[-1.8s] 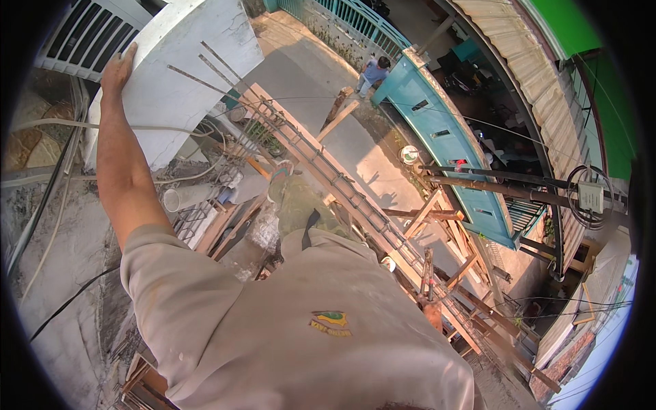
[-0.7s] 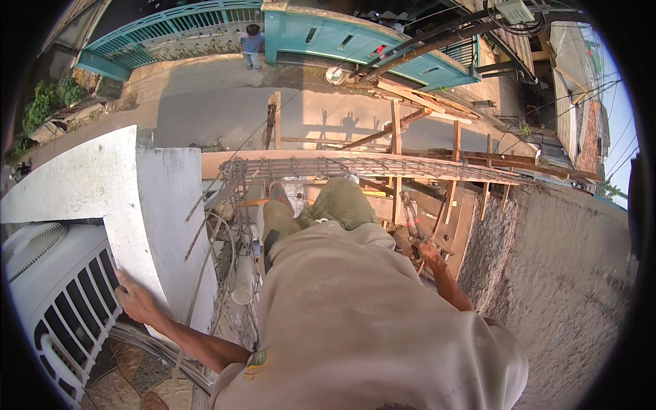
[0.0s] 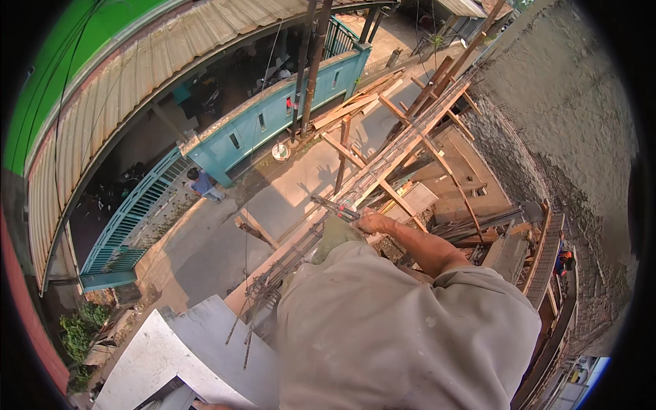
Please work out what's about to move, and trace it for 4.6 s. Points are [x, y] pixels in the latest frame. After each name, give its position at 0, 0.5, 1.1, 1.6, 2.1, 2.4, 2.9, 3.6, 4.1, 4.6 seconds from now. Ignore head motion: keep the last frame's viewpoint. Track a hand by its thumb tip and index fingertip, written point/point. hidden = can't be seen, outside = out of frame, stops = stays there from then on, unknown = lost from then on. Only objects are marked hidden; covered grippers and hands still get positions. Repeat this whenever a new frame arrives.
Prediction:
metal pincers with red-banded handles: [338, 209] [341, 219] [272, 216] [161, 328] [163, 349] [164, 351] [172, 349] [171, 356] [166, 351] [124, 328]
left hand: [193, 401]/[204, 406] [166, 348]/[166, 351] [174, 353]/[163, 360] [176, 345]/[170, 342] [164, 354]/[164, 349] [162, 359]/[163, 351] [164, 355]/[166, 350] [164, 359]/[167, 355] [164, 360]/[168, 357] [162, 353]/[168, 349]
right hand: [349, 227]/[358, 234] [355, 237]/[363, 235] [293, 232]/[296, 235] [186, 326]/[175, 309] [186, 342]/[172, 331] [187, 337]/[171, 333] [194, 340]/[184, 336] [180, 351]/[183, 340] [169, 343]/[179, 340] [131, 331]/[137, 329]

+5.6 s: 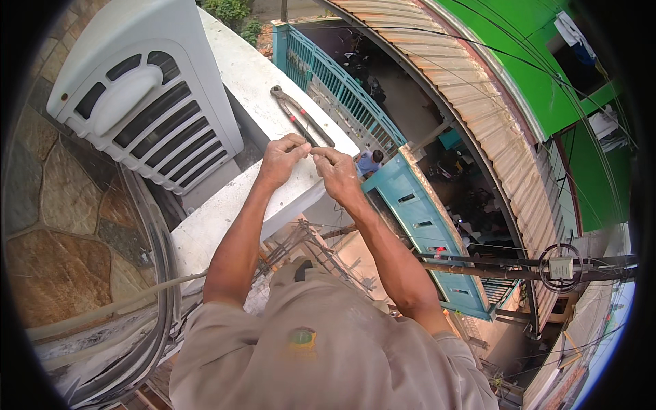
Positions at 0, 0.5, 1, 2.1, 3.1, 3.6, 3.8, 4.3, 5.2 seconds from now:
thin tie wire: [310, 153] [305, 160] [310, 175] [293, 194] [309, 189] [311, 188] [304, 186] [296, 184] [303, 187]
left hand: [307, 148]/[307, 152] [301, 146]/[304, 147] [291, 142]/[287, 146] [287, 130]/[285, 135] [294, 135]/[290, 142] [293, 138]/[289, 146] [281, 134]/[279, 141] [278, 130]/[274, 139] [292, 140]/[286, 144]
right hand: [316, 157]/[312, 154] [316, 172]/[311, 168] [334, 200]/[319, 193] [367, 307]/[361, 298] [394, 269]/[407, 238] [391, 305]/[396, 297] [375, 335]/[380, 341] [371, 335]/[372, 342] [400, 357]/[396, 363]

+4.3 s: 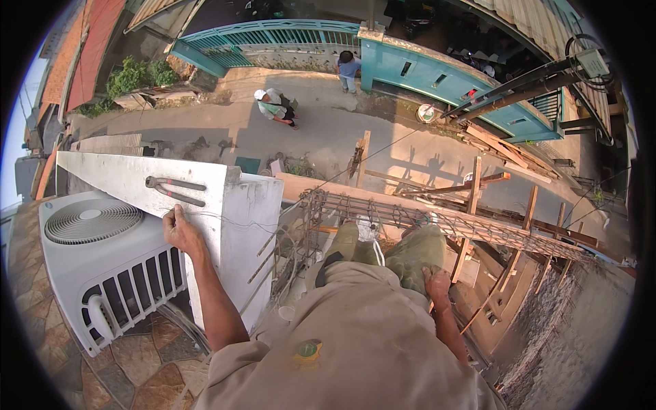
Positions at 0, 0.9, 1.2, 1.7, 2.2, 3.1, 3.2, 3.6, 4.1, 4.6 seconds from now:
thin tie wire: [231, 219] [234, 219] [236, 225] [235, 225] [258, 186] [266, 167] [267, 168] [248, 185] [227, 217] hidden
left hand: [176, 207]/[182, 213] [190, 202]/[191, 206] [189, 211]/[192, 216] [183, 208]/[184, 214] [212, 134]/[213, 144] [265, 133]/[256, 139] [265, 133]/[255, 139] [204, 123]/[201, 135] [151, 154]/[153, 166] [153, 144]/[153, 150]
right hand: [424, 269]/[431, 272] [448, 298]/[449, 304] [448, 242]/[450, 241] [423, 202]/[423, 196] [409, 201]/[410, 200] [367, 224]/[374, 221] [366, 225]/[373, 221] [366, 216]/[370, 212] [363, 217]/[366, 216] [365, 213]/[365, 210]

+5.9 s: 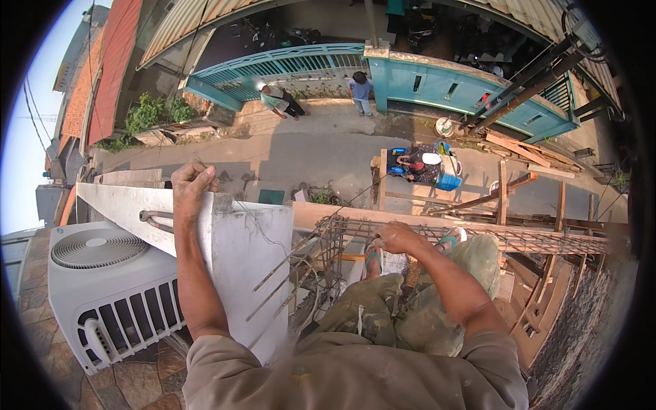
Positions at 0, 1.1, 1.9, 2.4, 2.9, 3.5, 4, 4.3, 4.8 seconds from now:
thin tie wire: [251, 215] [252, 214] [250, 208] [248, 207] [246, 203] [250, 222] [249, 232] [250, 227] [250, 221]
left hand: [213, 167]/[209, 178] [212, 167]/[208, 179] [213, 164]/[211, 176] [217, 164]/[214, 174] [216, 164]/[211, 177] [205, 166]/[200, 179] [199, 167]/[194, 177] [196, 166]/[193, 175] [188, 170]/[186, 181]
right hand: [377, 242]/[381, 238] [402, 228]/[404, 219] [369, 232]/[356, 197] [389, 245]/[390, 240] [381, 241]/[381, 237] [400, 222]/[400, 201] [427, 216]/[428, 216] [441, 212]/[440, 212] [453, 205]/[452, 205]

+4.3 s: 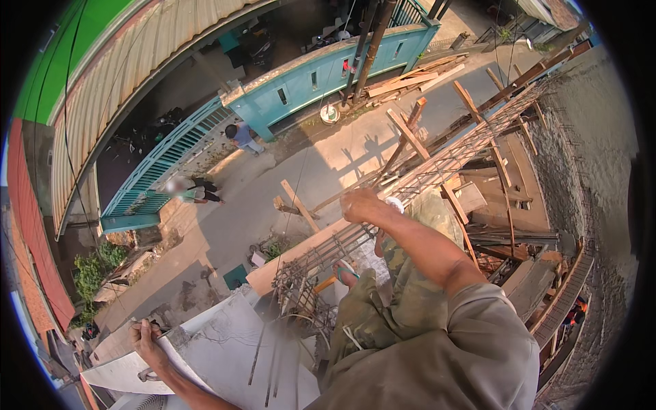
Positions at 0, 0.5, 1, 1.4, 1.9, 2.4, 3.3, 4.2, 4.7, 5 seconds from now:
thin tie wire: [213, 338] [208, 336] [203, 332] [198, 331] [192, 332] [188, 330] [183, 331] hidden hidden hidden
left hand: [142, 321]/[146, 329] [140, 329]/[145, 337] [145, 318]/[152, 324] [148, 315]/[154, 322] [150, 318]/[156, 331] [152, 317]/[157, 328] [155, 320]/[161, 330] [146, 313]/[153, 319] [150, 312]/[156, 320] [153, 310]/[158, 317]
right hand: [351, 210]/[351, 208] [357, 194]/[358, 194] [484, 143]/[491, 143] [355, 241]/[358, 240] [346, 216]/[339, 204] [370, 208]/[366, 206] [368, 257]/[367, 253] [431, 228]/[447, 201] [437, 237]/[471, 206] [438, 236]/[468, 206]

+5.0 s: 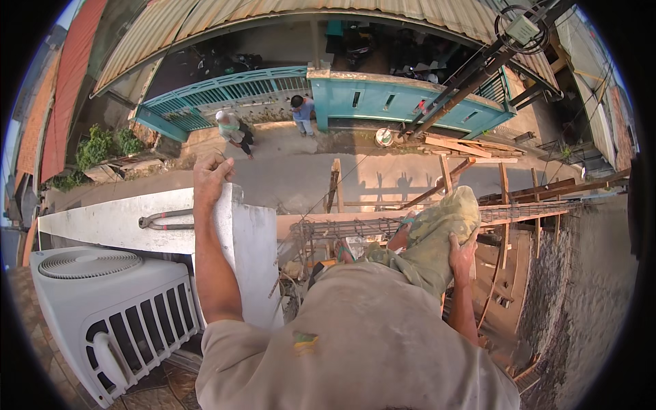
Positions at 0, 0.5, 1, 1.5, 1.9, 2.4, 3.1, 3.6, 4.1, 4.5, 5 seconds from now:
thin tie wire: hidden [333, 198] [337, 182] [335, 199] [347, 199] [348, 197] [348, 202] [351, 204] [344, 202] [349, 174] [353, 179]
left hand: [232, 160]/[230, 169] [320, 177]/[319, 185] [310, 171]/[312, 175] [308, 167]/[314, 176] [324, 179]/[329, 185] [315, 180]/[321, 188] [324, 184]/[328, 192] [323, 182]/[329, 190] [316, 169]/[320, 177] [294, 155]/[303, 159] [292, 154]/[302, 161]
right hand: [453, 237]/[480, 228] [351, 210]/[343, 202] [375, 192]/[362, 180] [360, 225]/[350, 209] [361, 218]/[357, 210] [367, 208]/[368, 206] [363, 219]/[364, 218] [365, 216]/[366, 214] [373, 223]/[370, 215] [385, 197]/[386, 193] [396, 192]/[391, 191]

